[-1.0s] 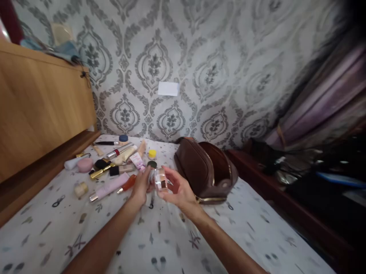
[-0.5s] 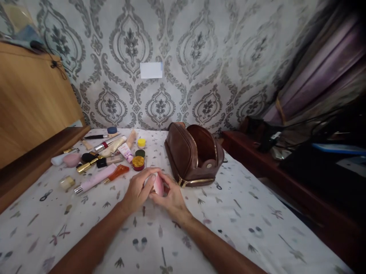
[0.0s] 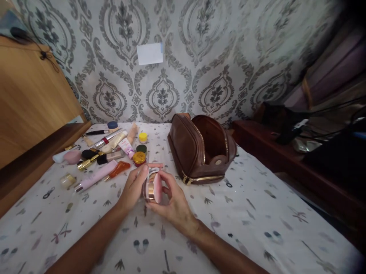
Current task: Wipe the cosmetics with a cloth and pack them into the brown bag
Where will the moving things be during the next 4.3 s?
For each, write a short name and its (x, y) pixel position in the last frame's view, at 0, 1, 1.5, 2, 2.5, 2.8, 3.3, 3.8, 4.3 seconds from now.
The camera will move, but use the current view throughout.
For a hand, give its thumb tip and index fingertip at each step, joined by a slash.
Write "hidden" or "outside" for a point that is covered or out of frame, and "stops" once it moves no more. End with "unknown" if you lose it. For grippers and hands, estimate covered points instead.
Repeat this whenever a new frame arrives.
round powder jar with pink and rose-gold lid: (153, 187) (164, 177) (158, 184) (150, 192) (153, 191) (165, 181) (160, 184) (156, 187) (163, 179)
white wiping cloth: (149, 174) (158, 180) (158, 184) (135, 171) (143, 175) (158, 178) (152, 183) (144, 177) (146, 175)
left hand: (149, 164)/(161, 166) (155, 176)/(159, 158) (165, 194)/(170, 171) (124, 152)/(135, 155) (131, 155)/(141, 157) (152, 172)/(162, 169) (151, 175)/(154, 176) (147, 164)/(146, 174) (150, 164)/(150, 173)
right hand: (147, 205)/(156, 172) (167, 177)/(160, 173) (153, 196)/(150, 175) (151, 205)/(146, 178) (156, 191)/(148, 180) (166, 178)/(160, 170) (154, 195)/(158, 172) (152, 203)/(155, 172) (158, 193)/(163, 167)

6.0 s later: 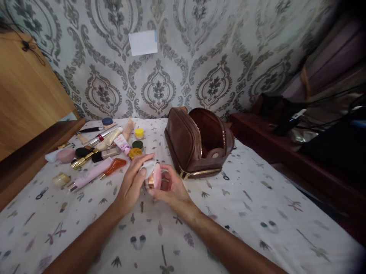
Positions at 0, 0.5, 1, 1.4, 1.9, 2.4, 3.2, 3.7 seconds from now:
round powder jar with pink and rose-gold lid: (154, 177) (158, 174) (155, 174) (155, 175) (156, 172) (161, 169) (156, 166) (160, 170)
white wiping cloth: (148, 167) (146, 169) (144, 165) (144, 164) (143, 164) (145, 169) (146, 183) (143, 185)
left hand: (144, 166)/(154, 156) (144, 166)/(152, 157) (141, 160)/(148, 155) (142, 161)/(149, 156) (143, 163)/(149, 155) (149, 164)/(149, 154) (150, 164)/(149, 153) (148, 170)/(142, 159)
right hand: (146, 192)/(155, 168) (148, 184)/(159, 163) (158, 172)/(154, 171) (154, 176)/(153, 173) (161, 168)/(156, 171) (162, 168)/(161, 166) (161, 174)/(162, 160) (161, 189)/(161, 156)

